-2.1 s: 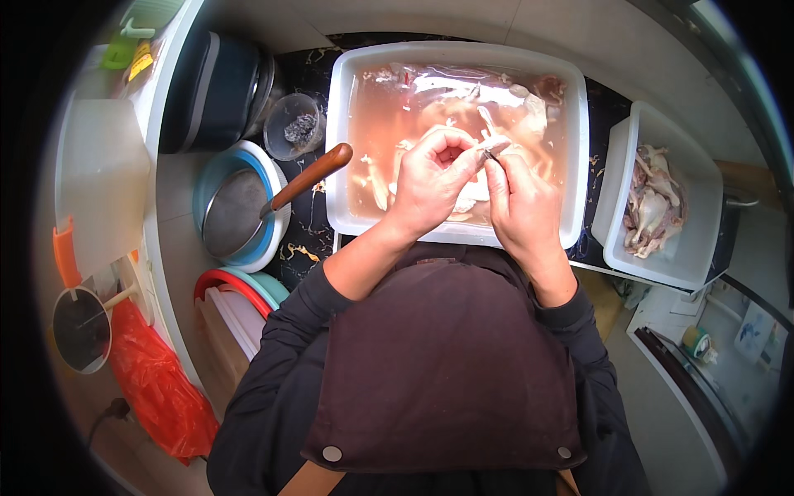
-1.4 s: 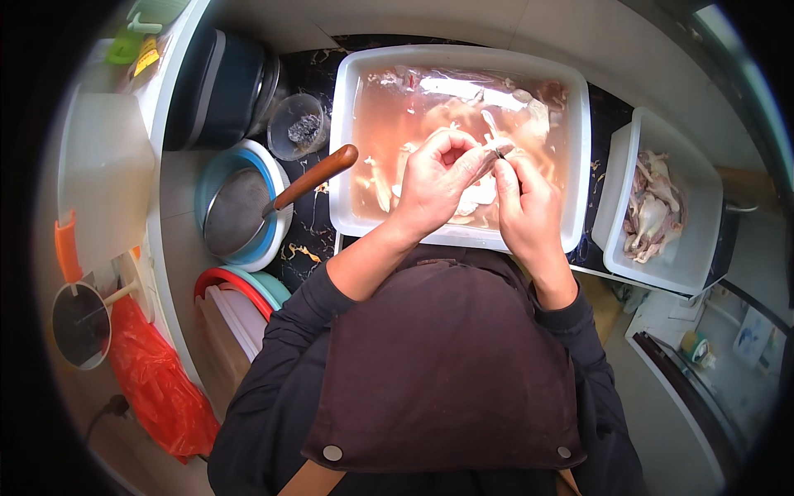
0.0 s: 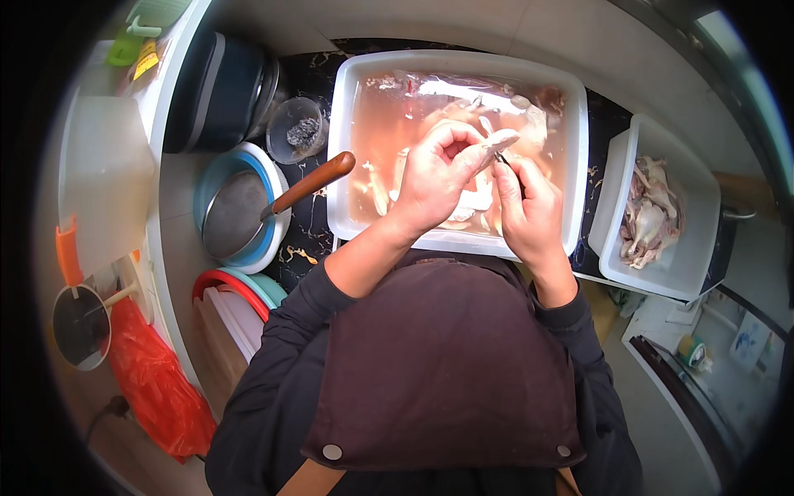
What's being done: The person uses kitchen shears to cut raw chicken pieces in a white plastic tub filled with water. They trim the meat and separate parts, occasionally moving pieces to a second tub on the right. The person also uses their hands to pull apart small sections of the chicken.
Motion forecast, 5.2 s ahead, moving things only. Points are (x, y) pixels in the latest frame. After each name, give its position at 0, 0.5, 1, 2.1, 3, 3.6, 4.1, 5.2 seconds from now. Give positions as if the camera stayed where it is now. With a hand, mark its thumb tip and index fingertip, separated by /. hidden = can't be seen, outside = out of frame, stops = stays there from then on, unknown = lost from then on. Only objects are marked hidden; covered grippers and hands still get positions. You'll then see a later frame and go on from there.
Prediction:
small dark metal tweezers: (506, 165) (505, 163) (503, 160) (502, 160) (498, 160) (497, 152) (508, 152) (521, 136)
right hand: (498, 169)/(498, 170) (496, 166)/(497, 160) (496, 162)/(496, 157) (494, 162)/(498, 161) (495, 170)/(490, 166) (501, 158)/(489, 175) (516, 154)/(499, 175) (512, 145)/(512, 146)

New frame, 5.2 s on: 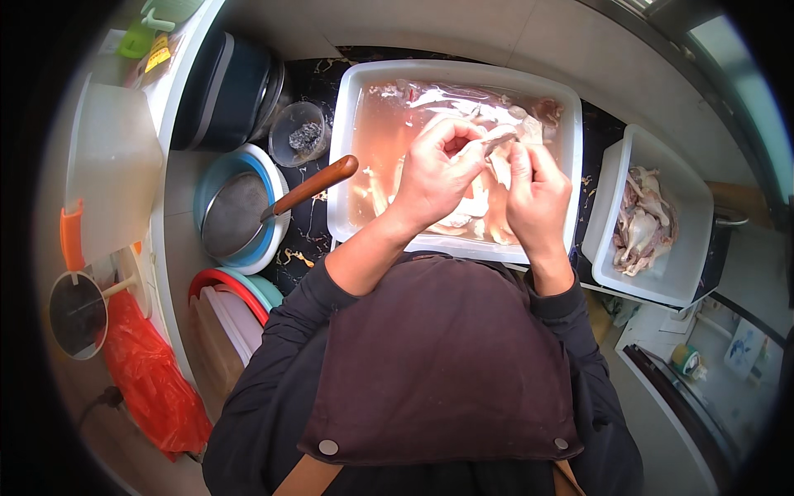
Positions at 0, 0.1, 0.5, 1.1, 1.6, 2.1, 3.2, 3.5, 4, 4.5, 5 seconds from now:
raw poultry wing: (495, 140) (493, 140) (495, 143) (490, 158) (495, 139) (483, 140) (484, 132) (485, 132) (480, 132) (483, 134) (483, 143)
small dark metal tweezers: (517, 144) (516, 145) (521, 143) (526, 147) (530, 131) (491, 150) (493, 145) (491, 145) (504, 138) (487, 144) (523, 132)
left hand: (484, 148)/(482, 139) (481, 146)/(481, 140) (481, 149)/(480, 142) (473, 147)/(480, 141) (476, 139)/(476, 133) (475, 137)/(473, 136) (474, 140)/(473, 132) (474, 140)/(473, 132) (467, 138)/(467, 132) (473, 141)/(470, 134) (470, 142)/(469, 139)
right hand: (509, 152)/(508, 154) (508, 152)/(507, 156) (513, 147)/(513, 149) (504, 146)/(499, 145) (519, 135)/(518, 129) (483, 156)/(488, 148) (486, 154)/(486, 153) (483, 153)/(486, 154) (499, 149)/(497, 152) (483, 152)/(484, 152) (518, 138)/(516, 141)

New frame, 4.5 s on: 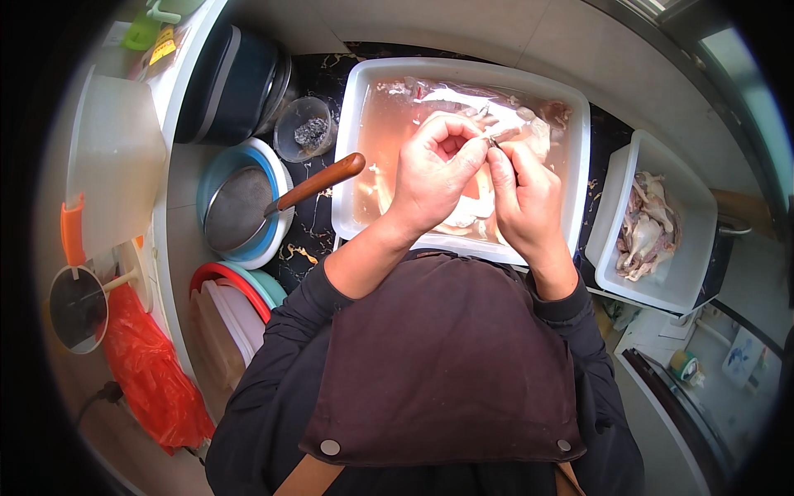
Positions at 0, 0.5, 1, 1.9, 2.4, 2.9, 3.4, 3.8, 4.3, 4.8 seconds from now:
raw poultry wing: (493, 136) (492, 145) (491, 157) (482, 144) (462, 162) (458, 169) (459, 180) (461, 173) (466, 179) (477, 169)
small dark metal tweezers: (496, 146) (532, 135) (525, 147) (515, 143) (511, 167) (514, 181) (519, 180) (518, 183) (517, 190) (528, 186)
left hand: (483, 143)/(480, 136) (480, 144)/(479, 140) (483, 144)/(487, 145) (462, 143)/(471, 127) (468, 160)/(476, 151) (471, 173)/(473, 160) (462, 164)/(474, 161) (470, 171)/(479, 167) (475, 173)/(479, 173) (479, 181)/(487, 169)
right hand: (492, 155)/(493, 154) (528, 141)/(525, 144) (501, 147)/(499, 145) (502, 139)/(487, 139) (483, 174)/(476, 164) (490, 177)/(478, 164) (491, 181)/(482, 168) (490, 183)/(485, 174) (492, 186)/(487, 178) (500, 177)/(496, 170)

